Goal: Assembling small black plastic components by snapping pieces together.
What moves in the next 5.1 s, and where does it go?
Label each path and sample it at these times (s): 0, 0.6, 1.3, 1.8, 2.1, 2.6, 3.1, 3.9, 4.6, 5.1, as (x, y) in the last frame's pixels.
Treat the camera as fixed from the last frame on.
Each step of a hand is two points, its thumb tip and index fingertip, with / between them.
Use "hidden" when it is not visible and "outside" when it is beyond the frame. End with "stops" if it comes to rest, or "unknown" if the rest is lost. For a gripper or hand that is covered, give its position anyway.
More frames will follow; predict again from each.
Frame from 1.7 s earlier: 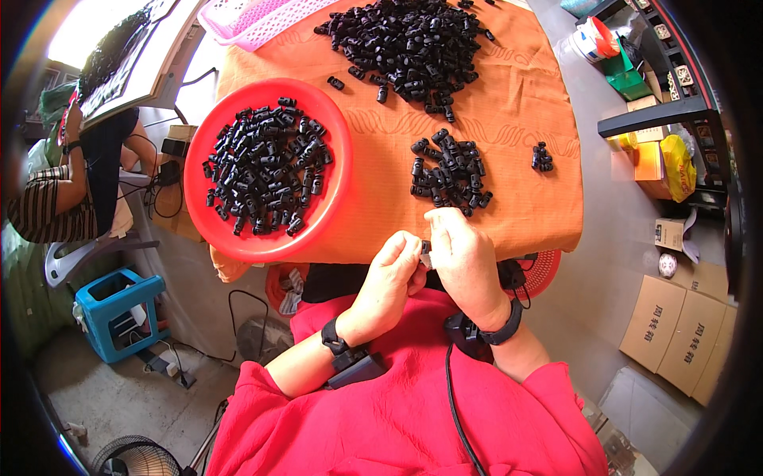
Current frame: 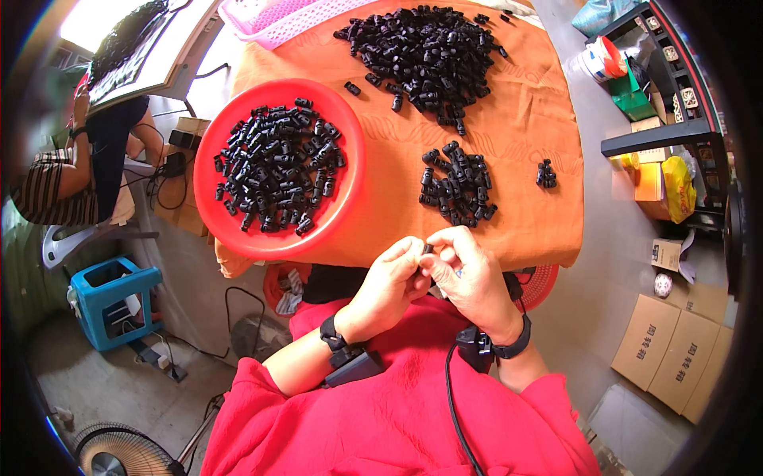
small black plastic component: hidden hidden hidden hidden hidden hidden (435, 220) (446, 236) stops
small metal blade tool: (438, 292) (454, 275) (477, 254) (504, 248) (497, 255) (496, 250) (485, 253) (461, 286) (460, 290) (465, 292)
left hand: (420, 247)/(424, 261) (421, 234)/(425, 252) (305, 154)/(296, 129) (473, 198)/(471, 156) (450, 197)/(454, 170) (447, 181)/(449, 156) (428, 201)/(444, 217) (434, 217)/(452, 227) (445, 226)/(456, 240) (444, 231)/(446, 246)
right hand: (434, 252)/(434, 244) (449, 236)/(447, 242) (473, 219)/(470, 225) (506, 212)/(499, 219) (498, 209)/(488, 215) (497, 215)/(490, 220) (484, 220)/(477, 224) (445, 256)/(452, 218) (447, 258)/(457, 223) (456, 250)/(459, 218)

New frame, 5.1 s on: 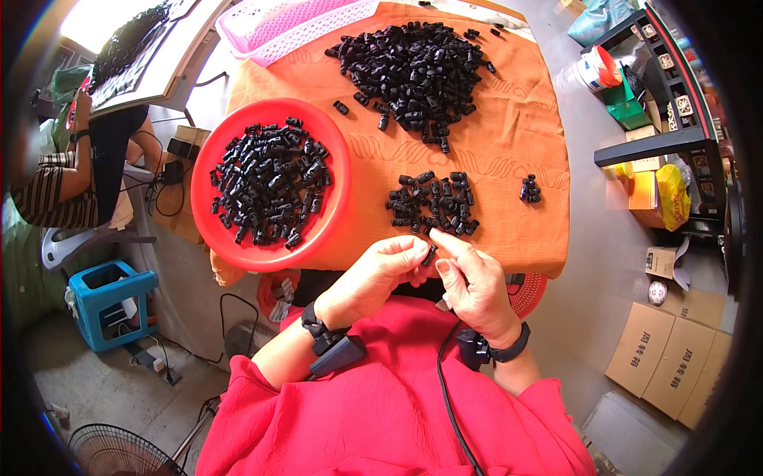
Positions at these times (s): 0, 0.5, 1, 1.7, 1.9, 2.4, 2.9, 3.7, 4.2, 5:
small metal blade tool: (444, 305) (443, 305) (443, 304) (442, 294) (440, 287) (439, 300) (447, 302) (442, 311) (435, 310) (431, 274)
left hand: (424, 246)/(426, 260) (421, 250)/(433, 259) (416, 243)/(436, 251) (423, 252)/(435, 257) (422, 249)/(437, 249) (428, 247)/(436, 251) (421, 247)/(435, 247) (423, 246)/(428, 255) (422, 245)/(439, 256) (418, 246)/(431, 263)
right hand: (436, 265)/(438, 234) (435, 269)/(438, 246) (438, 264)/(442, 249) (442, 256)/(439, 239) (440, 253)/(439, 243) (429, 272)/(442, 239) (443, 267)/(446, 245) (430, 280)/(436, 240) (429, 278)/(432, 244) (443, 239)/(445, 220)

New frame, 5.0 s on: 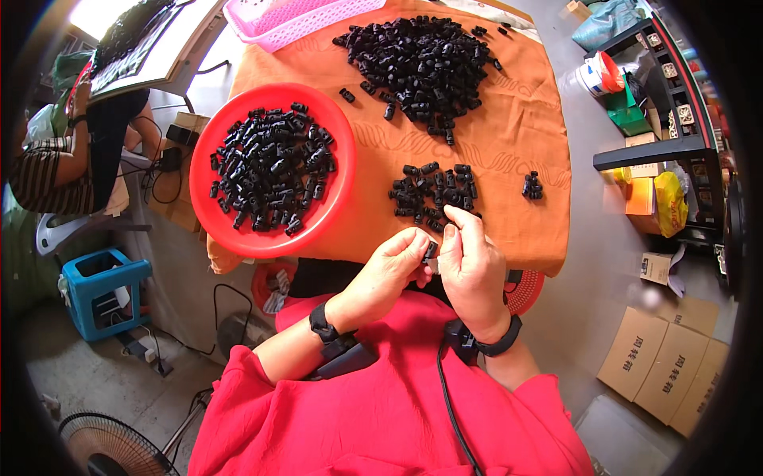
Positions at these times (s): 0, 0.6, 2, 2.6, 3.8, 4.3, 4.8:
small metal blade tool: (434, 265) (431, 264) (435, 277) (442, 272) (449, 251) (467, 228) (477, 217)
left hand: (422, 237)/(434, 255) (425, 240)/(433, 256) (423, 241)/(429, 256) (416, 242)/(424, 259) (420, 207)/(410, 202) (428, 197)/(421, 188) (441, 205)/(437, 195)
right hand: (447, 230)/(450, 211) (444, 233)/(446, 218) (435, 242)/(437, 240) (442, 239)/(440, 242) (455, 221)/(458, 216) (478, 199)/(478, 197) (487, 192)/(491, 184)

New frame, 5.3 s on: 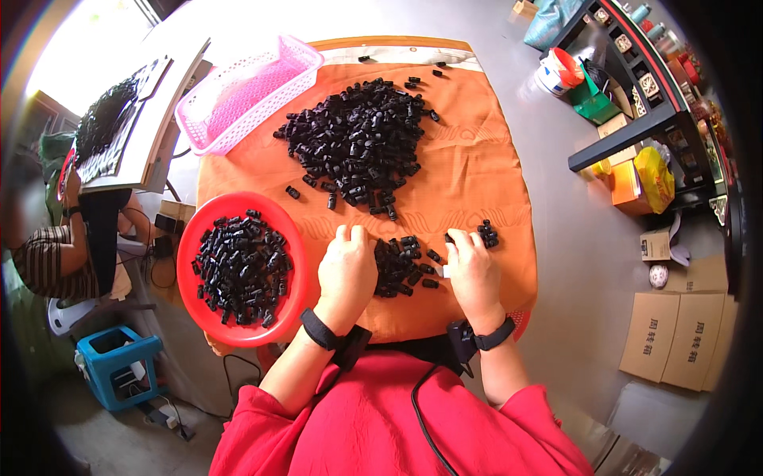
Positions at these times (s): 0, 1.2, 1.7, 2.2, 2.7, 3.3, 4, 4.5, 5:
small black plastic component: hidden hidden hidden hidden (354, 272) (397, 323) (389, 325) stops
small metal blade tool: (445, 271) (434, 295) (434, 293) (442, 297) (447, 291) (413, 354) (404, 363) (399, 365) (396, 360)
left hand: (370, 242)/(363, 238) (379, 249)/(370, 243) (360, 269)/(350, 260) (367, 252)/(360, 246) (359, 275)/(349, 265) (384, 319)/(398, 321) (377, 318)/(379, 327) (378, 318)/(395, 329) (379, 310)/(391, 323)
right hand: (453, 245)/(455, 235) (436, 268)/(437, 260) (434, 266)/(437, 257) (450, 267)/(448, 255) (456, 262)/(451, 246) (407, 322)/(396, 313) (395, 337)/(397, 318) (385, 345)/(385, 316) (387, 338)/(387, 312)

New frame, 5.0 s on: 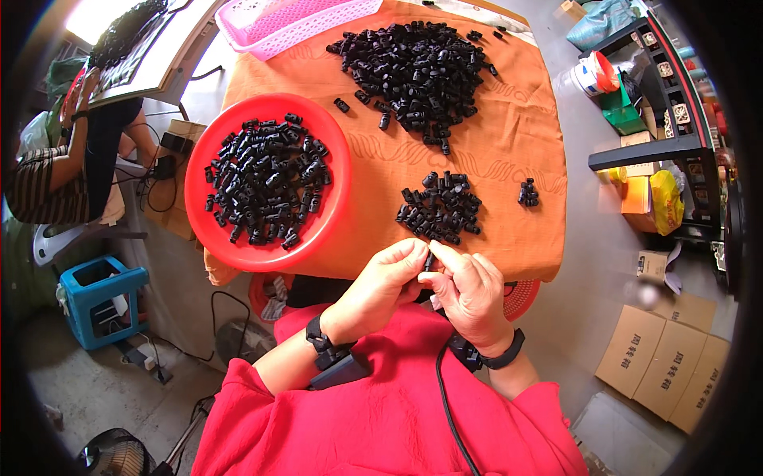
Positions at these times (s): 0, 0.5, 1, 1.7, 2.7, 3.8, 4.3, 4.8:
small metal blade tool: (435, 302) (443, 283) (427, 273) (423, 273) (422, 275) (421, 277) (438, 276) (424, 297)
left hand: (424, 243)/(433, 261) (415, 243)/(427, 260) (416, 248)/(424, 262) (416, 248)/(421, 263) stops
right hand: (425, 277)/(435, 245) (449, 246)/(446, 228) (442, 241)/(444, 223) (436, 242)/(438, 228) (435, 245)/(435, 233) (435, 249)/(434, 240) (451, 241)/(449, 230) (422, 262)/(426, 263)

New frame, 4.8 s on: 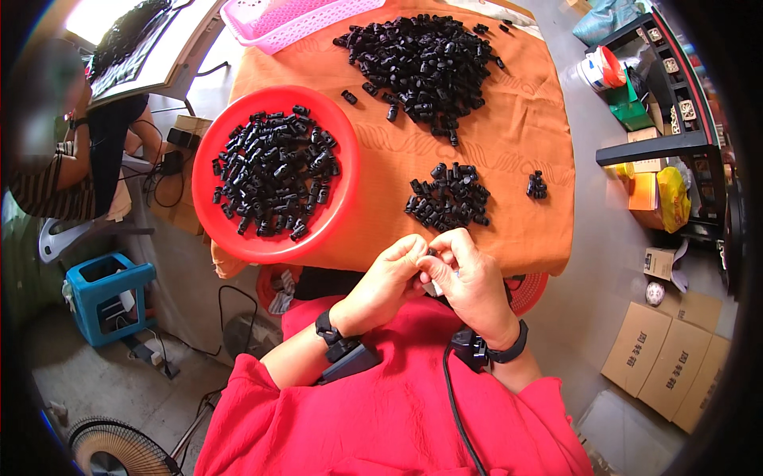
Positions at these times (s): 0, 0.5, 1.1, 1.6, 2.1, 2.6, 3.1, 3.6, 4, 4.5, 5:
small black plastic component: hidden hidden hidden hidden hidden (418, 217) (441, 247) (442, 251) (441, 254) (439, 255) (433, 251)
small metal blade tool: (433, 288) (451, 273) (464, 265) (458, 276) (445, 267) (445, 265) (451, 286) (451, 287) (452, 293) (455, 289) (441, 285)
left hand: (424, 241)/(427, 258) (431, 243)/(437, 261) (304, 167)/(294, 137) (408, 204)/(423, 178) (397, 205)/(400, 188) (422, 225)/(414, 212) (431, 242)/(438, 243) (433, 249)/(443, 247) (431, 250)/(441, 250) (433, 250)/(440, 257) (426, 240)/(436, 249)
right hand: (431, 252)/(435, 254) (450, 237)/(447, 250) (464, 230)/(462, 237) (459, 246)/(467, 240) (446, 240)/(459, 237) (450, 234)/(456, 233) (448, 249)/(443, 239) (452, 248)/(445, 242) (452, 251)/(446, 242) (457, 246)/(451, 238) (447, 247)/(445, 233)

